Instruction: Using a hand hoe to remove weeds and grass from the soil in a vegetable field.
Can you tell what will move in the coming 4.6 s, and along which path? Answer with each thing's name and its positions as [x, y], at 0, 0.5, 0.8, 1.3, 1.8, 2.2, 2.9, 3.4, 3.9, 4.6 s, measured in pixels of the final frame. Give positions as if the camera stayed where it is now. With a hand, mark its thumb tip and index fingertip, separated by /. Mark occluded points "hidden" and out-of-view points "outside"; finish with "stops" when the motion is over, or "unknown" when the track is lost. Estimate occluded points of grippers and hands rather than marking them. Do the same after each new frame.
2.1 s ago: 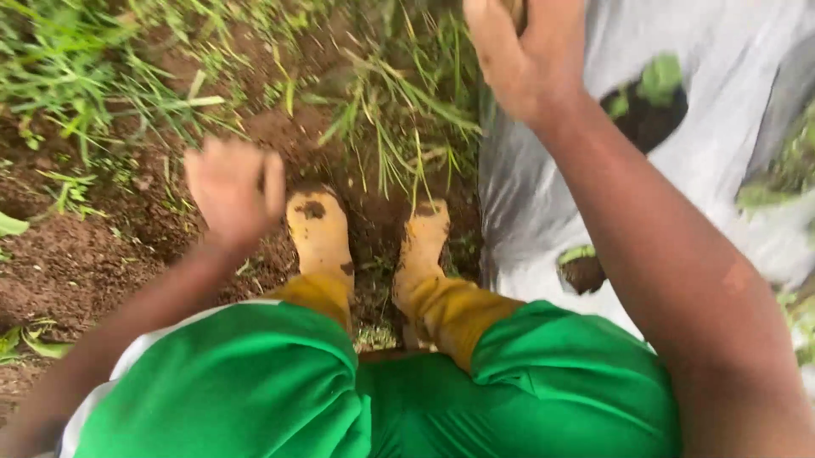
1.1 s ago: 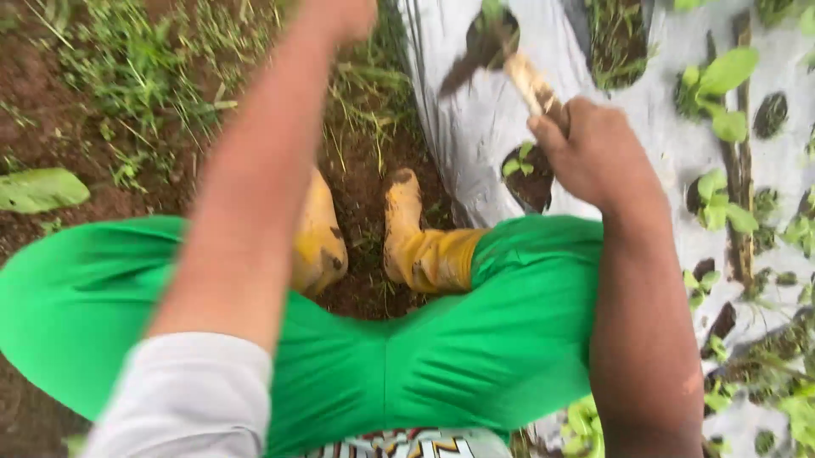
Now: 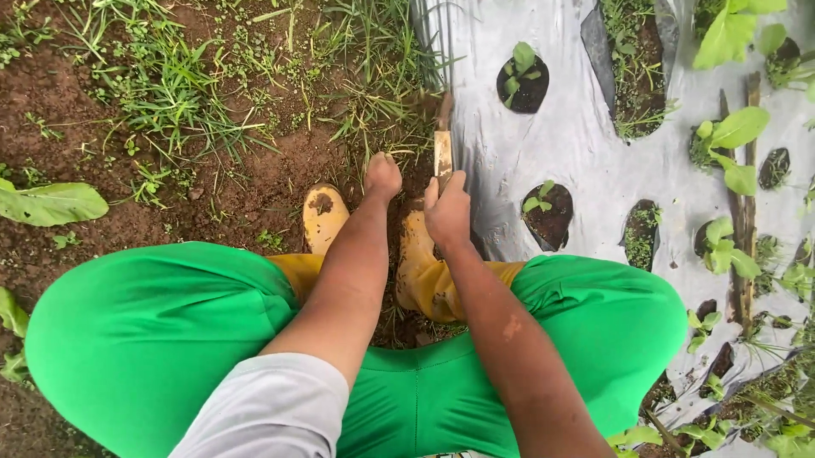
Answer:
hand hoe with wooden handle: [443, 144] [423, 162] [514, 87] [530, 148] [539, 125] [531, 137] [458, 144] [331, 145] [336, 158] [336, 183]
bunch of grass weeds: [377, 114] [374, 122] [373, 126] [383, 114] [374, 107] [365, 112] [338, 132] [309, 191] [284, 189] [283, 181]
left hand: [388, 155]/[382, 153] [382, 161]/[382, 166] [371, 156]/[364, 160] [372, 118]/[374, 126] [352, 123]/[365, 129] [342, 127]/[355, 139] [317, 145]/[319, 161] [296, 200]/[299, 204] [285, 197]/[293, 201] [297, 195]/[297, 198]
right hand: [438, 180]/[443, 188] [431, 187]/[440, 198] [522, 142]/[516, 156] [560, 194]/[588, 207] [562, 174]/[591, 188] [558, 184]/[583, 196] [477, 201]/[495, 200] [347, 201]/[358, 195] [353, 198]/[362, 200] [348, 214]/[366, 217]

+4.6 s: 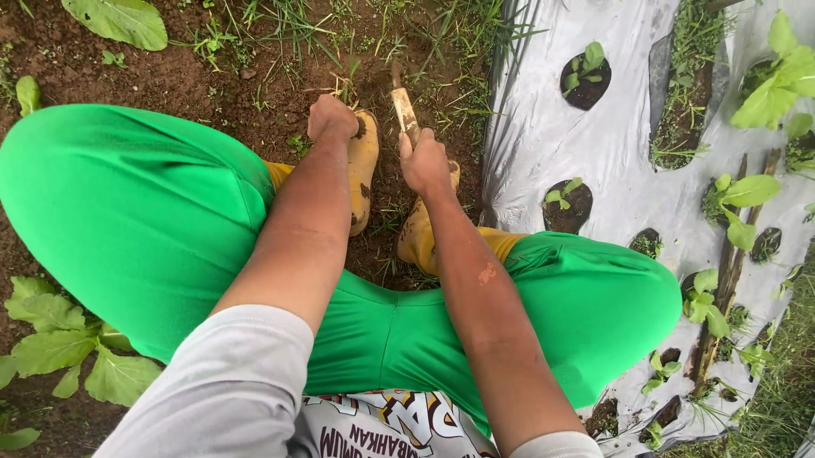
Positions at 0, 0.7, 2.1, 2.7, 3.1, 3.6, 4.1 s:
hand hoe with wooden handle: [401, 100] [427, 60] [445, 42] [431, 99] [439, 46] [449, 72] [412, 74]
left hand: [346, 113]/[343, 118] [356, 96]/[345, 97] [355, 95]/[345, 98] [356, 98]/[349, 103] [356, 99]/[351, 106] [353, 97]/[337, 100] [354, 100]/[340, 102]
right hand: [401, 134]/[414, 146] [410, 102]/[420, 103] [429, 83]/[420, 103] [427, 114]/[418, 126] [422, 87]/[420, 95] [429, 96]/[417, 114] [399, 103]/[396, 125]

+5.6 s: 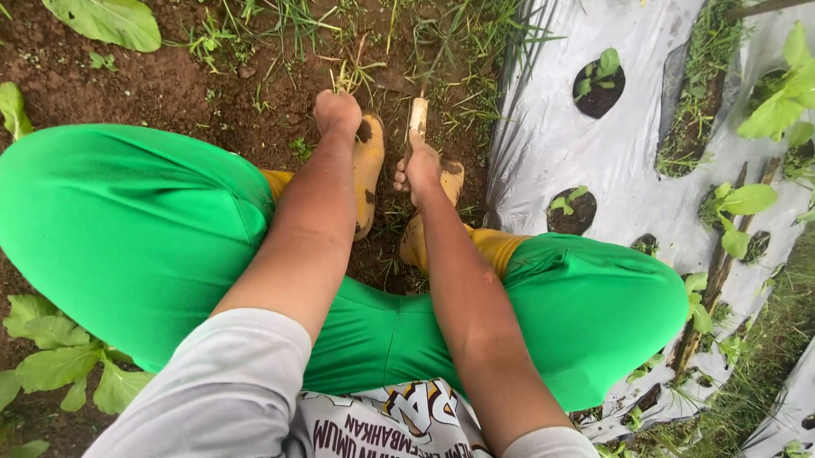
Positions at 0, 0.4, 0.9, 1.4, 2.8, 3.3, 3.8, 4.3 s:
hand hoe with wooden handle: [419, 108] [429, 84] [459, 81] [415, 58] hidden [92, 97] [144, 125] [185, 93]
bunch of grass weeds: [348, 79] [350, 31] [345, 24] hidden [148, 340] [148, 340] hidden hidden
left hand: [339, 92]/[332, 98] [343, 42]/[353, 66] [334, 27]/[349, 47] outside [86, 227]/outside [134, 240]/outside [136, 238]/outside [133, 245]/outside
right hand: [411, 131]/[406, 149] [427, 121]/[418, 137] [442, 110]/[430, 129] [404, 91]/[393, 103] [170, 121]/[200, 132] [139, 124]/[170, 130] [188, 149]/[209, 162] [202, 131]/[208, 160]

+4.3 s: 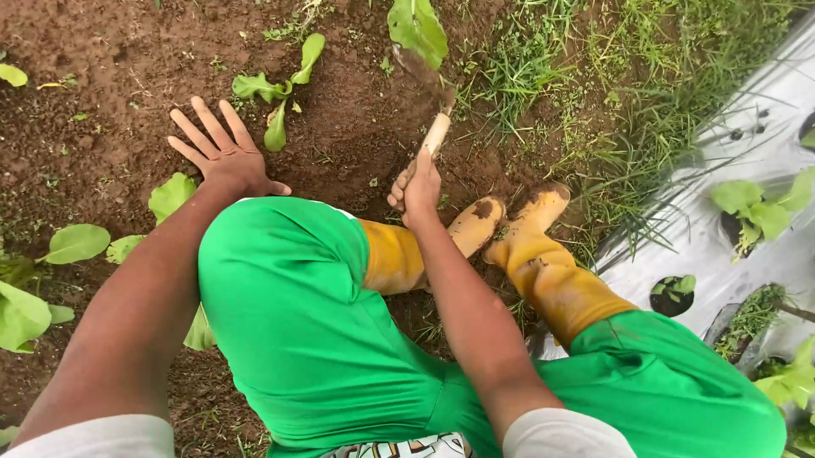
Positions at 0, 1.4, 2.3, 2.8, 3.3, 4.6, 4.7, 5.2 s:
hand hoe with wooden handle: [439, 125] [404, 42] outside outside [370, 23] [471, 90] [435, 93] [471, 78]
right hand: [425, 153]/[411, 173] [368, 60]/[350, 75] [361, 41]/[349, 64] [366, 40]/[366, 76] [376, 61]/[381, 96] [457, 122]/[443, 152] [438, 120]/[428, 150] [457, 108]/[443, 135]

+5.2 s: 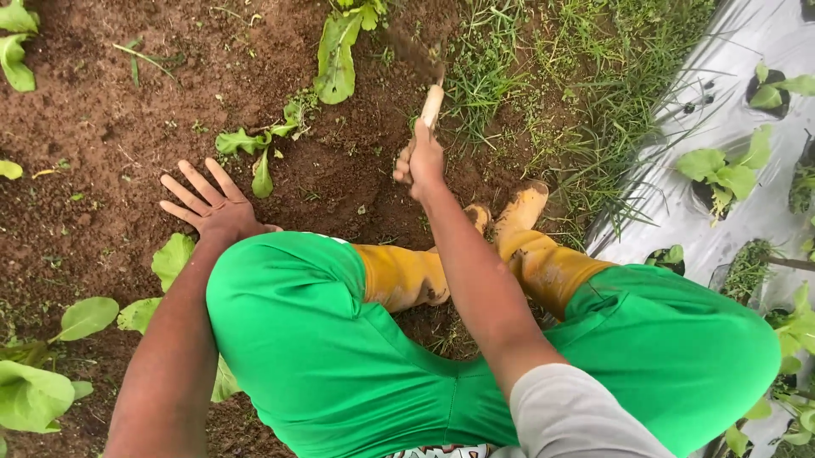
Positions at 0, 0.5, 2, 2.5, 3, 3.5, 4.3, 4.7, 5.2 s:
hand hoe with wooden handle: [434, 97] [429, 104] [434, 88] [441, 146] [411, 135] [412, 188] [442, 178] [454, 182] [437, 168]
left hand: [282, 231]/[210, 156] [282, 233]/[212, 155] [283, 230]/[212, 153] [281, 229]/[212, 156] [280, 232]/[212, 157] [277, 233]/[213, 159] [290, 165]/[223, 143] [360, 199]/[355, 139] [347, 213]/[354, 138]
right hand: [427, 125]/[418, 152] [424, 122]/[415, 149] [430, 117]/[420, 142] [442, 165]/[440, 192] [418, 154]/[420, 184] [425, 197]/[436, 213] [437, 197]/[432, 221] [438, 192]/[423, 211] [432, 191]/[420, 216]

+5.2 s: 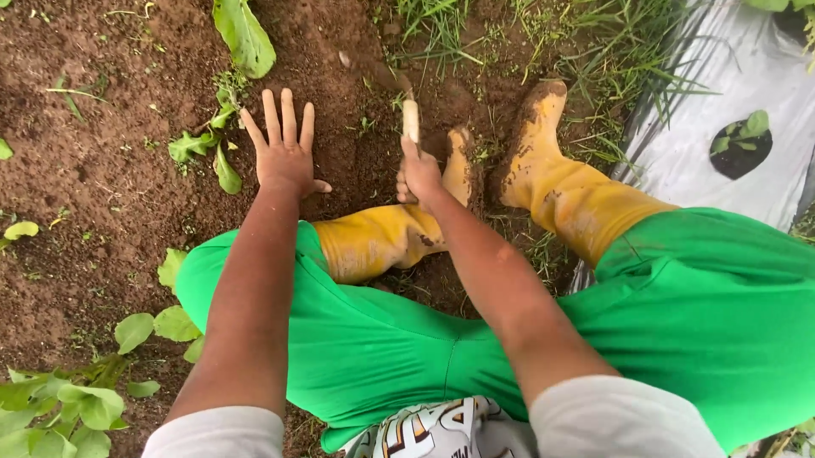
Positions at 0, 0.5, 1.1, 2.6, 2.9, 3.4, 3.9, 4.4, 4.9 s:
hand hoe with wooden handle: [410, 111] [447, 108] [434, 122] outside outside outside outside outside [405, 22]
right hand: [413, 139]/[407, 170] [441, 148]/[450, 165] [438, 141]/[446, 170] outside outside/[354, 4] outside outside outside [399, 49]/[392, 70]

